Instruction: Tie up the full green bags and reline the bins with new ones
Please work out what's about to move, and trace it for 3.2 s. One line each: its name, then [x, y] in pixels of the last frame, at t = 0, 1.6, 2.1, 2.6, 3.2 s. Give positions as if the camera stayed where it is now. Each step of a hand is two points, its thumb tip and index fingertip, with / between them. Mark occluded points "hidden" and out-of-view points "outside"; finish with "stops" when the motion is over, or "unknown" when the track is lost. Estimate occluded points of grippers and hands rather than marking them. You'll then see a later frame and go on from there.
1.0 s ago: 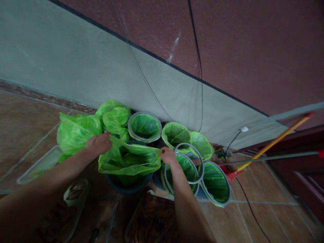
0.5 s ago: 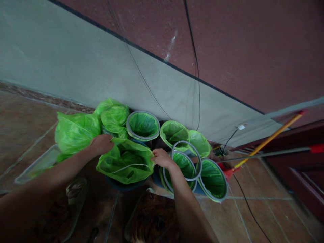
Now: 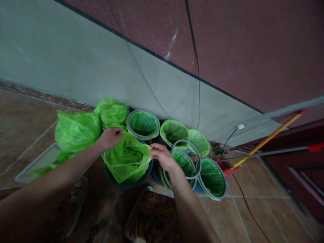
green bag with white drawstring: [127, 159] [135, 163] [133, 163] [127, 162] [135, 165]
left hand: [124, 134]/[124, 137] [131, 155]/[130, 162] [132, 154]/[132, 157] [124, 139]/[125, 142] [128, 145]/[122, 139]
right hand: [150, 152]/[150, 150] [145, 159]/[145, 154] [140, 157]/[138, 159] [152, 150]/[152, 151] [154, 172]/[160, 177]

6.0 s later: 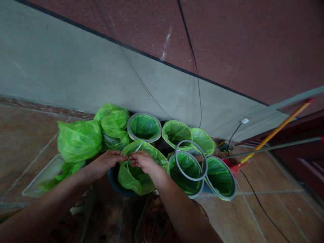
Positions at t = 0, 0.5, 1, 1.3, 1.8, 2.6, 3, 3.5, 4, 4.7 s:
green bag with white drawstring: [141, 170] [141, 171] [139, 168] [137, 167] [136, 168] [131, 171] [130, 170] [137, 173] [138, 176] [132, 172]
left hand: [128, 159]/[128, 162] [129, 162]/[129, 163] [126, 155]/[119, 164] [117, 150]/[110, 160] [109, 144]/[100, 154] [140, 142]/[145, 139] [135, 134]/[136, 124] [145, 156]/[142, 163] [149, 166]/[152, 170] [142, 154]/[141, 158]
right hand: [131, 156]/[130, 156] [132, 160]/[130, 158] [146, 152]/[146, 149] [161, 162]/[163, 159] [163, 172]/[163, 170] [140, 146]/[140, 136] [132, 146]/[134, 152] [153, 135]/[151, 136] [146, 141]/[143, 136] [144, 160]/[144, 163]

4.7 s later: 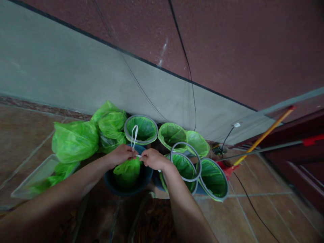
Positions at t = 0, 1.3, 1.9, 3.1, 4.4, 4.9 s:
left hand: [138, 154]/[137, 158] [137, 151]/[138, 151] [136, 148]/[136, 150] [131, 146]/[126, 154] [136, 152]/[134, 151] [132, 153]/[136, 153]

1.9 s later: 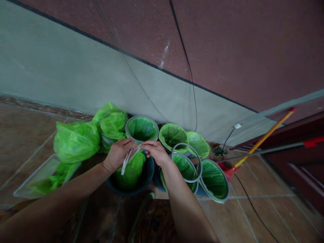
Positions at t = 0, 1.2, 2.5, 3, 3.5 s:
left hand: [137, 149]/[138, 150] [133, 147]/[128, 155] [138, 152]/[135, 152] [133, 153]/[137, 153] [138, 152]/[137, 154]
right hand: [140, 147]/[139, 148] [146, 154]/[147, 158] [138, 156]/[138, 158] [140, 154]/[137, 156] [139, 153]/[137, 156]

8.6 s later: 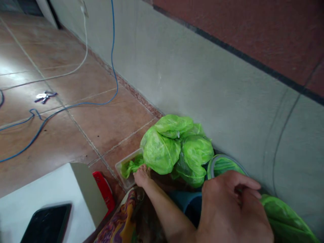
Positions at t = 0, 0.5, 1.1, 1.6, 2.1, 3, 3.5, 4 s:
empty green bin liner: [132, 166] [202, 230] outside outside outside outside outside outside
left hand: [253, 192]/[260, 189] [261, 234]/[250, 192] outside [266, 228]/[245, 213] [261, 214]/[243, 186] outside [270, 194]/[257, 196] [244, 172]/[233, 176]
right hand: [128, 174]/[136, 177] [224, 195]/[220, 187] outside outside outside outside outside outside

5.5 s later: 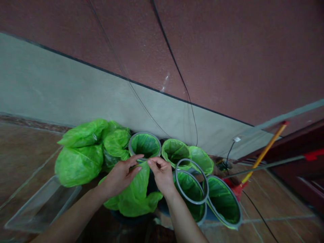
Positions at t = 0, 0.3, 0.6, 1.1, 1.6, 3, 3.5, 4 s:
empty green bin liner: [134, 193] [140, 177] [141, 176] [144, 174] [142, 177] [156, 148] [165, 153] [188, 176]
left hand: [140, 167]/[145, 156] [128, 162]/[129, 162] [116, 156]/[117, 152] [130, 161]/[132, 159] [133, 163]/[137, 154] [132, 166]/[140, 161] [116, 158]/[118, 160] [120, 159]/[119, 158]
right hand: [149, 161]/[147, 164] [181, 150]/[181, 154] [193, 152]/[195, 156] [174, 157]/[177, 146] [154, 164]/[152, 156] [202, 143]/[199, 145] [262, 172]/[259, 173] [313, 200]/[296, 199]

